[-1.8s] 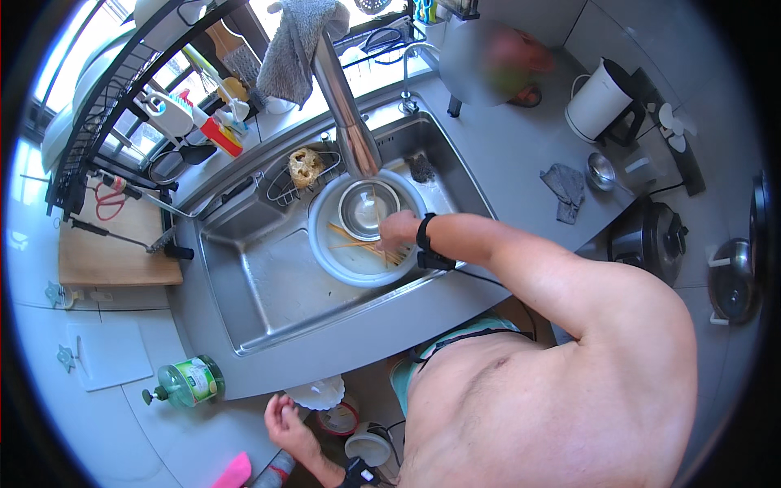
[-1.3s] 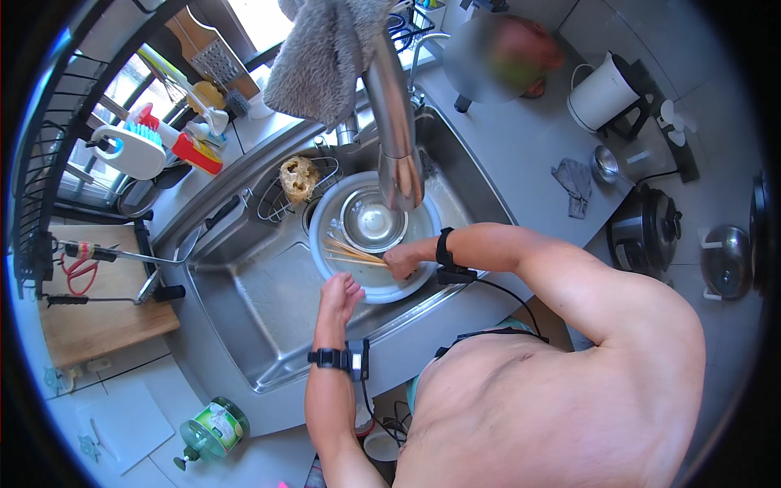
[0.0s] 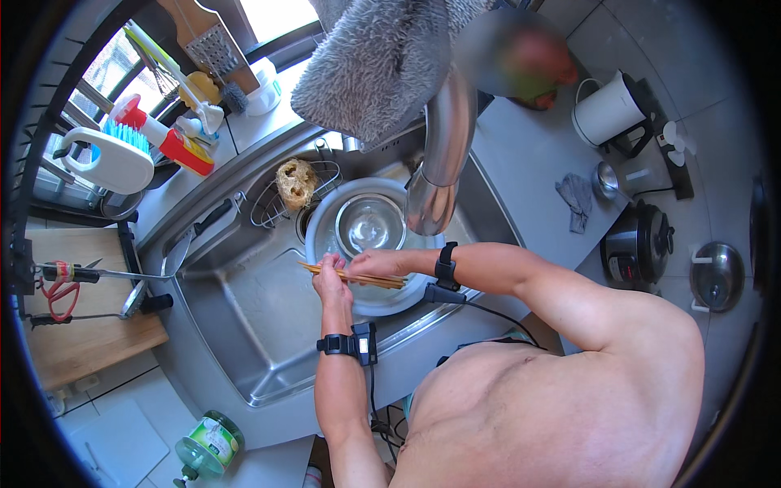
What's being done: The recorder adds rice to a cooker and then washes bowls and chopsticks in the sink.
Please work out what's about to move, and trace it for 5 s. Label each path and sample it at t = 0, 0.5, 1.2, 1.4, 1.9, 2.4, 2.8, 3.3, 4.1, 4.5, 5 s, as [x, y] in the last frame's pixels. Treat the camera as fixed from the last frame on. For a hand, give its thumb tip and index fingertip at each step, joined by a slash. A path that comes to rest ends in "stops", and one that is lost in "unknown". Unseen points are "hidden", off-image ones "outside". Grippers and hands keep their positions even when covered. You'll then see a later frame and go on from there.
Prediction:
bunch of wooden chopsticks: [354, 277] [356, 276] [359, 276] [360, 276] [380, 273] [390, 281] [403, 272] stops
small stainless steel bowl: [370, 226] [370, 226] [370, 226] [370, 226] [370, 226] [370, 226] [364, 242] [356, 247] [371, 243] [376, 240] [379, 247]
tan loofah sponge: [295, 183] [295, 183] [295, 183] [295, 183] [295, 183] [295, 183] [295, 183] [325, 192] hidden hidden [381, 221]
left hand: [328, 253]/[330, 254] [303, 250]/[315, 238] [306, 258]/[327, 252] [316, 262]/[329, 261] [357, 267]/[358, 271] [348, 260]/[336, 258] [360, 262]/[353, 248] [355, 267]/[338, 247] [360, 252]/[342, 241] [363, 263]/[351, 238] [361, 266]/[338, 233]
right hand: [348, 274]/[352, 283] [324, 238]/[316, 258] [337, 241]/[333, 265] [369, 290]/[380, 289] [401, 280]/[405, 276] [396, 220]/[392, 227] [349, 207]/[353, 195] [344, 204]/[344, 195] [371, 263]/[368, 260] [377, 241]/[378, 236] [387, 247]/[388, 238]

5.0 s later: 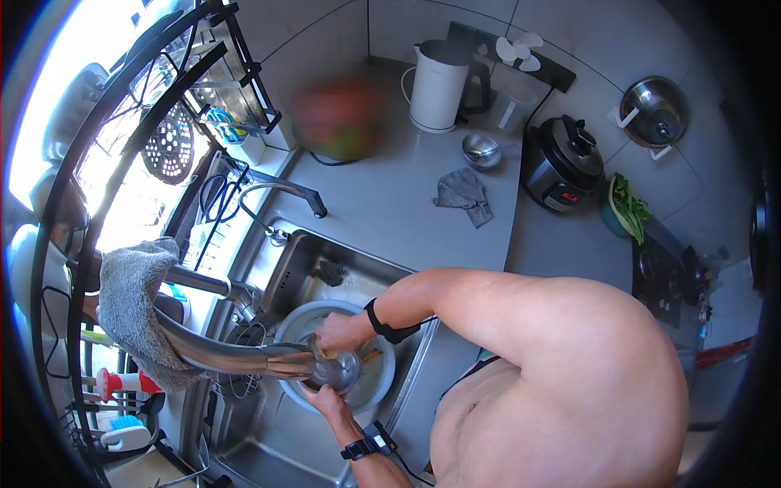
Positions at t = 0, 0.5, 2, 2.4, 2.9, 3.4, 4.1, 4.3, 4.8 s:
small stainless steel bowl: [330, 365] [322, 373] [306, 391] [317, 388] [314, 385] [297, 391] [288, 400] [284, 399] [281, 394]
tan loofah sponge: [320, 343] [319, 348] [321, 371] [324, 366] [345, 361] [325, 373] [288, 393] [280, 364] [279, 355]
left hand: [332, 384]/[300, 370] [316, 389]/[296, 366] [331, 399]/[306, 397] [342, 402]/[326, 389] [352, 391]/[348, 389] [329, 405]/[332, 403] [327, 411]/[308, 389] [330, 421]/[309, 396] [318, 417]/[292, 396]
right hand: [340, 357]/[337, 348] [331, 358]/[323, 352] [322, 368]/[320, 365] [324, 363]/[316, 362] [351, 363]/[352, 359] [316, 344]/[322, 343] [286, 389]/[278, 388] [282, 360]/[281, 361] [281, 353]/[278, 357]

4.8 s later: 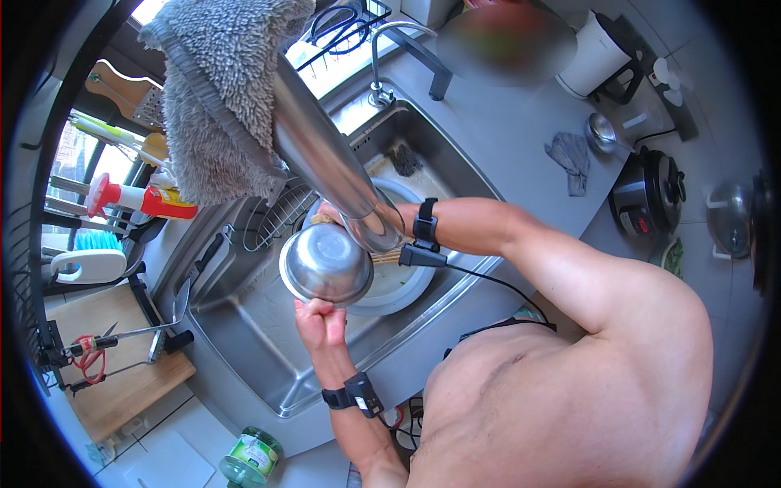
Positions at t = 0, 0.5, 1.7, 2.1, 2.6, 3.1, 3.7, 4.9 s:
small stainless steel bowl: [326, 265] [327, 276] [365, 293] [319, 274] [299, 262] [345, 274] [324, 267] [347, 246]
tan loofah sponge: [321, 220] [316, 278] [314, 281] hidden hidden hidden hidden hidden
left hand: [329, 306]/[310, 271] [315, 292]/[309, 273] [351, 326]/[346, 289] [324, 321]/[299, 282] [323, 292]/[301, 260] [361, 305]/[347, 262] [306, 284]/[307, 264] [327, 272]/[308, 264]
right hand: [324, 219]/[317, 222] [328, 288]/[319, 279] [327, 276]/[313, 275] [327, 226]/[313, 228] [333, 269]/[317, 237] [309, 243]/[312, 234] [356, 275]/[344, 266] [374, 230]/[374, 234]

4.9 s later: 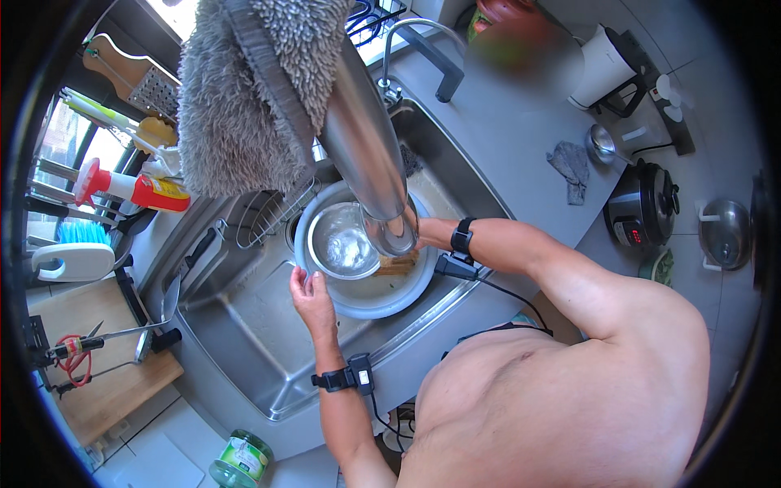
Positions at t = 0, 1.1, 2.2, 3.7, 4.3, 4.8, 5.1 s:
small stainless steel bowl: [345, 240] [336, 225] [341, 244] [359, 289] [370, 301] [386, 314] [381, 307]
tan loofah sponge: hidden hidden hidden hidden [342, 309] [331, 303] [333, 291]
left hand: [326, 267]/[306, 258] [335, 279]/[309, 259] [327, 247]/[335, 246] [309, 287]/[325, 271] [323, 305]/[334, 292] [342, 301]/[354, 294] [343, 299]/[356, 294]
right hand: [374, 226]/[373, 230] [373, 226]/[373, 223] [365, 211]/[368, 211] [352, 267]/[351, 247] [352, 318]/[334, 295] [338, 303]/[335, 293] [340, 286]/[340, 280]

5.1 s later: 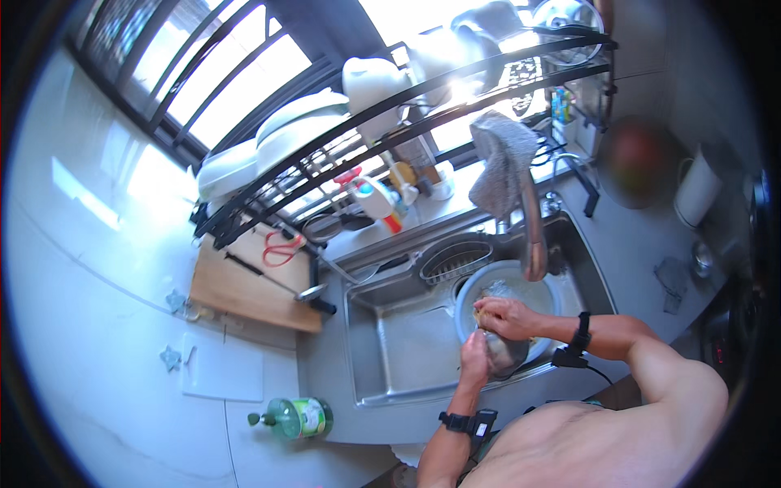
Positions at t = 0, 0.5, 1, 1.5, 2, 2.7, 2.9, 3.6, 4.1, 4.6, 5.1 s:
small stainless steel bowl: [502, 350] [486, 329] [503, 347] [461, 324] [482, 329] [503, 322] [500, 315] [495, 320] stops
tan loofah sponge: [480, 316] [515, 307] [477, 316] [484, 332] [484, 321] hidden hidden [526, 299] [526, 299] [526, 299] hidden
left hand: [479, 333]/[490, 334] [450, 324]/[463, 318] [472, 325]/[490, 316] [431, 329]/[448, 318] [456, 326]/[471, 318] [496, 318]/[500, 325] [507, 330]/[508, 328] [470, 339]/[462, 324] [448, 426]/[456, 423] outside outside
right hand: [486, 314]/[486, 313] [514, 308]/[510, 313] [482, 321]/[479, 321] [497, 343]/[492, 341] [493, 325]/[487, 316] [519, 302]/[523, 303] [525, 306]/[528, 307] [523, 337]/[522, 335] [513, 349]/[514, 354] [469, 460]/[473, 463] outside

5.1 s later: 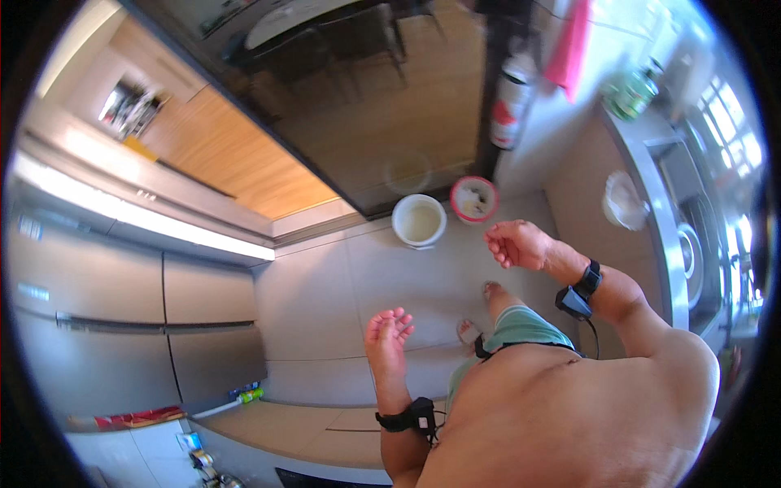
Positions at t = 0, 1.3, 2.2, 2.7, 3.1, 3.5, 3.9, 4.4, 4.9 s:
purple water bottle: hidden hidden [121, 192] [121, 192] [121, 192] [120, 198] [119, 170] [132, 129] [137, 120]
left hand: [388, 318]/[389, 314] [188, 173]/[189, 171] [177, 130]/[179, 130] [164, 120]/[165, 121] [132, 180]/[130, 188] [128, 201]/[122, 209] [125, 175]/[120, 181] [130, 129]/[123, 137] [134, 128]/[133, 129]
right hand: [491, 231]/[490, 240] [216, 126]/[216, 129] [199, 90]/[199, 91] [203, 80]/[203, 81] [181, 99]/[182, 99] [163, 116]/[164, 116] [150, 137]/[150, 138] [141, 129]/[137, 132] [147, 124]/[143, 125]

